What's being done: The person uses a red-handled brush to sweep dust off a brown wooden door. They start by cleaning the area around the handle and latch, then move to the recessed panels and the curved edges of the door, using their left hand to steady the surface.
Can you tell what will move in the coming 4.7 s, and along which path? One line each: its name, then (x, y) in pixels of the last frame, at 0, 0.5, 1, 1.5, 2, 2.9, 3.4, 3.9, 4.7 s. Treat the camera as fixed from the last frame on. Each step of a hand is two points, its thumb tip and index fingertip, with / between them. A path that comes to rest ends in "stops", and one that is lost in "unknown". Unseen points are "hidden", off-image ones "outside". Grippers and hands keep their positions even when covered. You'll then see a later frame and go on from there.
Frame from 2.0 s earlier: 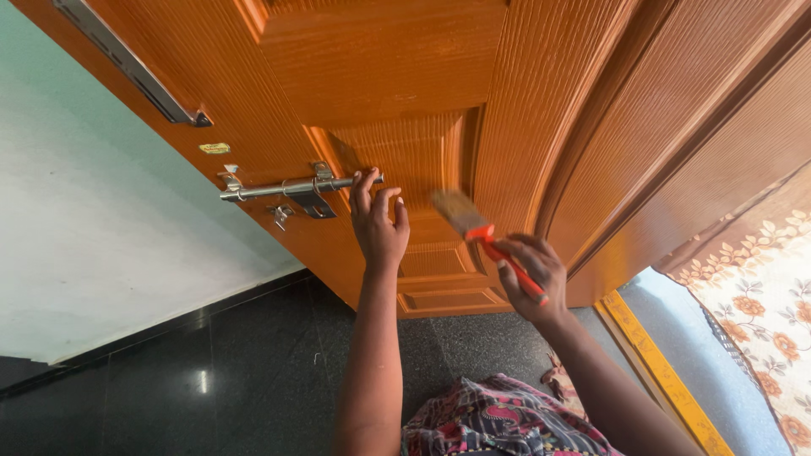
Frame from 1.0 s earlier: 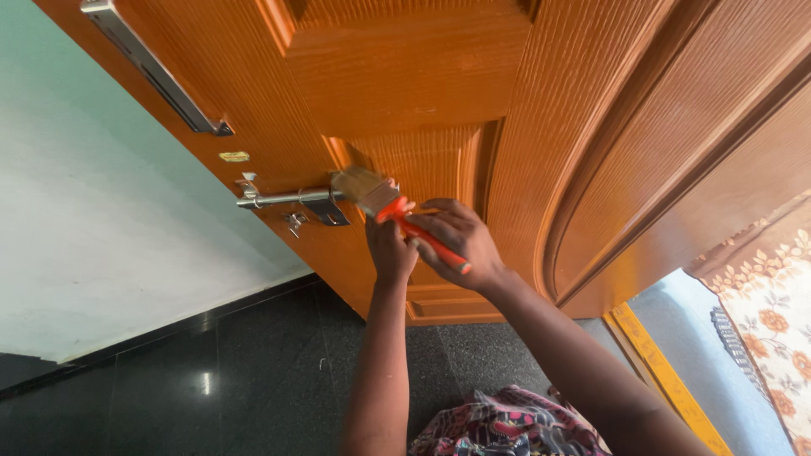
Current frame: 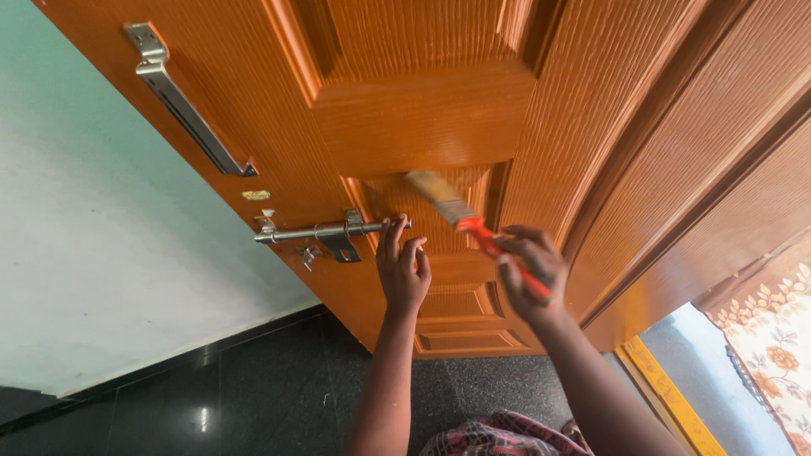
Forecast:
red-handled paintbrush: (474, 228) (498, 199) (609, 133) (646, 122) outside outside outside outside outside
left hand: (417, 247)/(420, 242) (414, 244)/(417, 238) (440, 227)/(411, 207) (573, 108)/(560, 64) (567, 105)/(547, 57) (547, 119)/(539, 89) (545, 116)/(538, 88) (539, 120)/(529, 89) outside
right hand: (499, 250)/(499, 243) (540, 224)/(531, 215) (658, 178)/(652, 168) (703, 160)/(693, 143) outside outside (687, 17)/outside outside outside

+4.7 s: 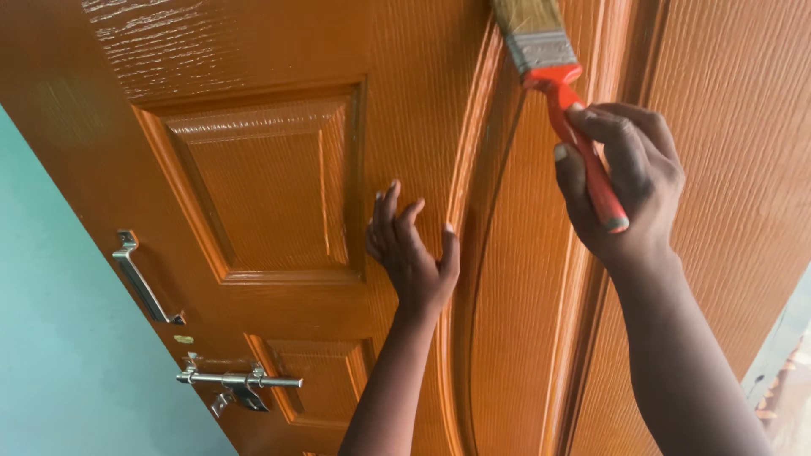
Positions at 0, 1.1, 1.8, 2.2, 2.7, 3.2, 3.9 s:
red-handled paintbrush: (555, 85) (568, 53) (442, 134) (509, 48) (558, 109) (535, 227) (685, 42)
left hand: (444, 226)/(417, 203) (456, 217)/(417, 189) (458, 217)/(420, 190) unknown
right hand: (566, 141)/(581, 118) (662, 69)/(600, 75) (503, 139)/(488, 150) (575, 80)/(554, 66) (594, 157)/(592, 144) (605, 229)/(582, 225) (767, 111)/(730, 81)

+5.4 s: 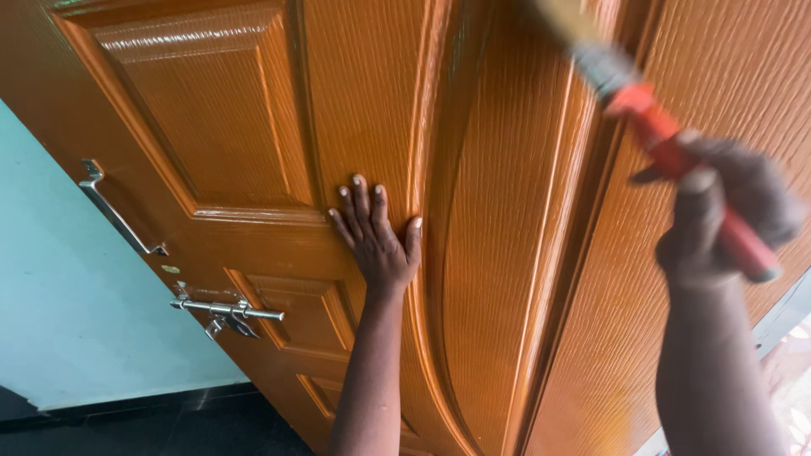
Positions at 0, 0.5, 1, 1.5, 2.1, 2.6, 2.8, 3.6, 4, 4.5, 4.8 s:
red-handled paintbrush: (636, 108) (568, 240) (627, 244) outside (659, 157) (631, 271) (617, 315) (587, 340) (663, 289) (497, 334) (502, 329)
left hand: (415, 220)/(376, 186) (420, 223)/(382, 189) (424, 226)/(382, 192) (426, 228)/(384, 195) (426, 230)/(384, 196) (429, 230)/(386, 197) (429, 231)/(386, 200) (430, 297)/(394, 270) stops
right hand: (670, 176)/(656, 163) (603, 282)/(610, 278) (725, 278)/(690, 268) (792, 131)/(783, 93) (673, 223)/(691, 200) (652, 327)/(664, 308) (646, 370)/(654, 350) (666, 373)/(639, 365) (703, 377)/(710, 334) (538, 363)/(535, 356) (549, 353)/(542, 345)

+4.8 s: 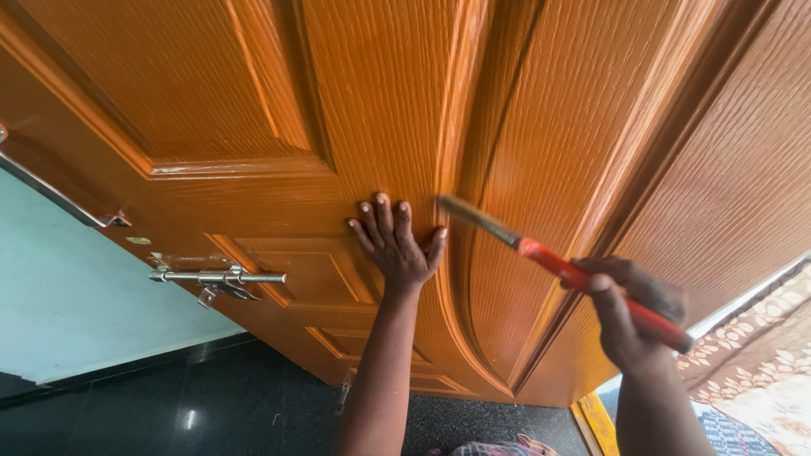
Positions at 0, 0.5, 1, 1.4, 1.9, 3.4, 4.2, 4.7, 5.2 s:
red-handled paintbrush: (537, 253) (621, 98) (439, 256) (447, 173) (451, 45) (364, 235) (403, 329) (430, 362) (419, 340)
left hand: (442, 231)/(402, 204) (440, 234)/(401, 206) (446, 254)/(413, 221) (444, 242)/(414, 214) (443, 239)/(414, 211) (375, 252)/(341, 226) (418, 347)/(382, 324) (437, 390)/(409, 363) (423, 372)/(389, 325)
right hand: (597, 274)/(584, 266) (644, 192)/(641, 149) (475, 285)/(470, 276) (516, 209)/(493, 191) (497, 121)/(501, 92) (487, 253)/(497, 210) (492, 258)/(500, 215) (509, 276)/(525, 239) (541, 222)/(561, 192)

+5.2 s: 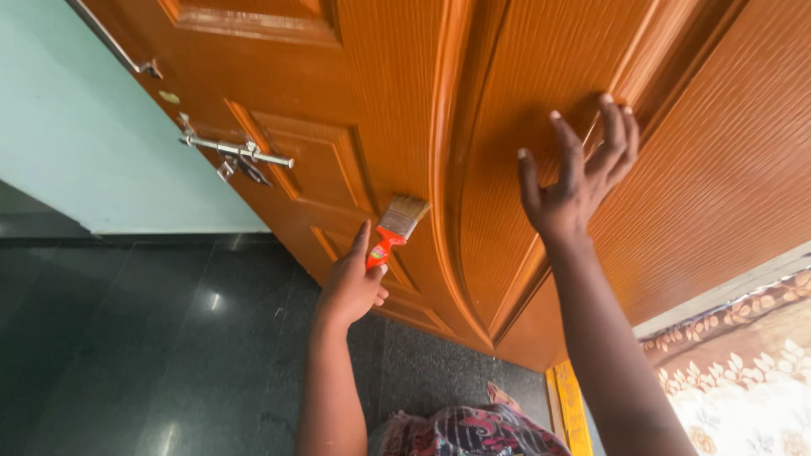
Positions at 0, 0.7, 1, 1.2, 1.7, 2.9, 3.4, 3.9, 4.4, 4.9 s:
red-handled paintbrush: (388, 239) (366, 155) (406, 159) (415, 197) (427, 233) (549, 27) (491, 106) (476, 208) (468, 251) (532, 191)
left hand: (383, 267)/(364, 221) (373, 203)/(349, 151) (413, 202)/(388, 155) (421, 236)/(400, 193) (425, 271)/(414, 231) (455, 149)/(416, 88) (454, 157)/(416, 99) (425, 182)/(397, 124) (438, 205)/(408, 155) (440, 201)/(406, 148)
right hand: (531, 150)/(557, 120) (528, 140)/(547, 109) (528, 143)/(545, 114) (530, 147)/(546, 115) (479, 236)/(478, 216) (550, 67)/(606, 57) (476, 154)/(486, 144) (471, 244)/(473, 231) (468, 276)/(470, 264) (538, 203)/(546, 194)

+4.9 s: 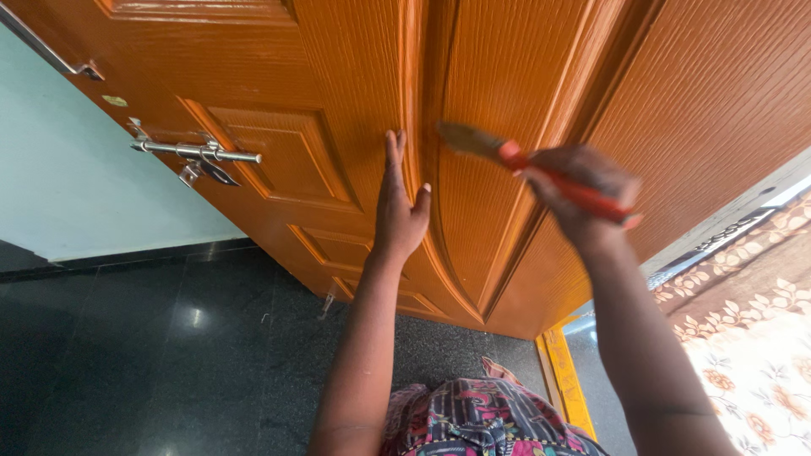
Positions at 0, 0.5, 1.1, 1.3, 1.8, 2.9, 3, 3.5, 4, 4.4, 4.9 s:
red-handled paintbrush: (520, 160) (595, 54) (524, 168) (617, 108) (660, 56) (506, 256) (489, 263) (613, 183) (643, 122) (584, 131) (658, 107)
left hand: (425, 183)/(385, 130) (477, 180)/(454, 123) (475, 184)/(442, 135) (473, 186)/(442, 137) (472, 189)/(443, 138) (477, 187)/(446, 139) (475, 186)/(447, 138) (442, 186)/(447, 141) stops
right hand: (526, 171)/(534, 161) (561, 107)/(584, 105) (530, 191)/(540, 182) (624, 153)/(636, 137) (606, 117)/(637, 98) (499, 285)/(500, 279) (486, 285)/(487, 279) (642, 214)/(630, 202) (632, 166)/(649, 146) (568, 179)/(582, 171) (618, 160)/(628, 150)

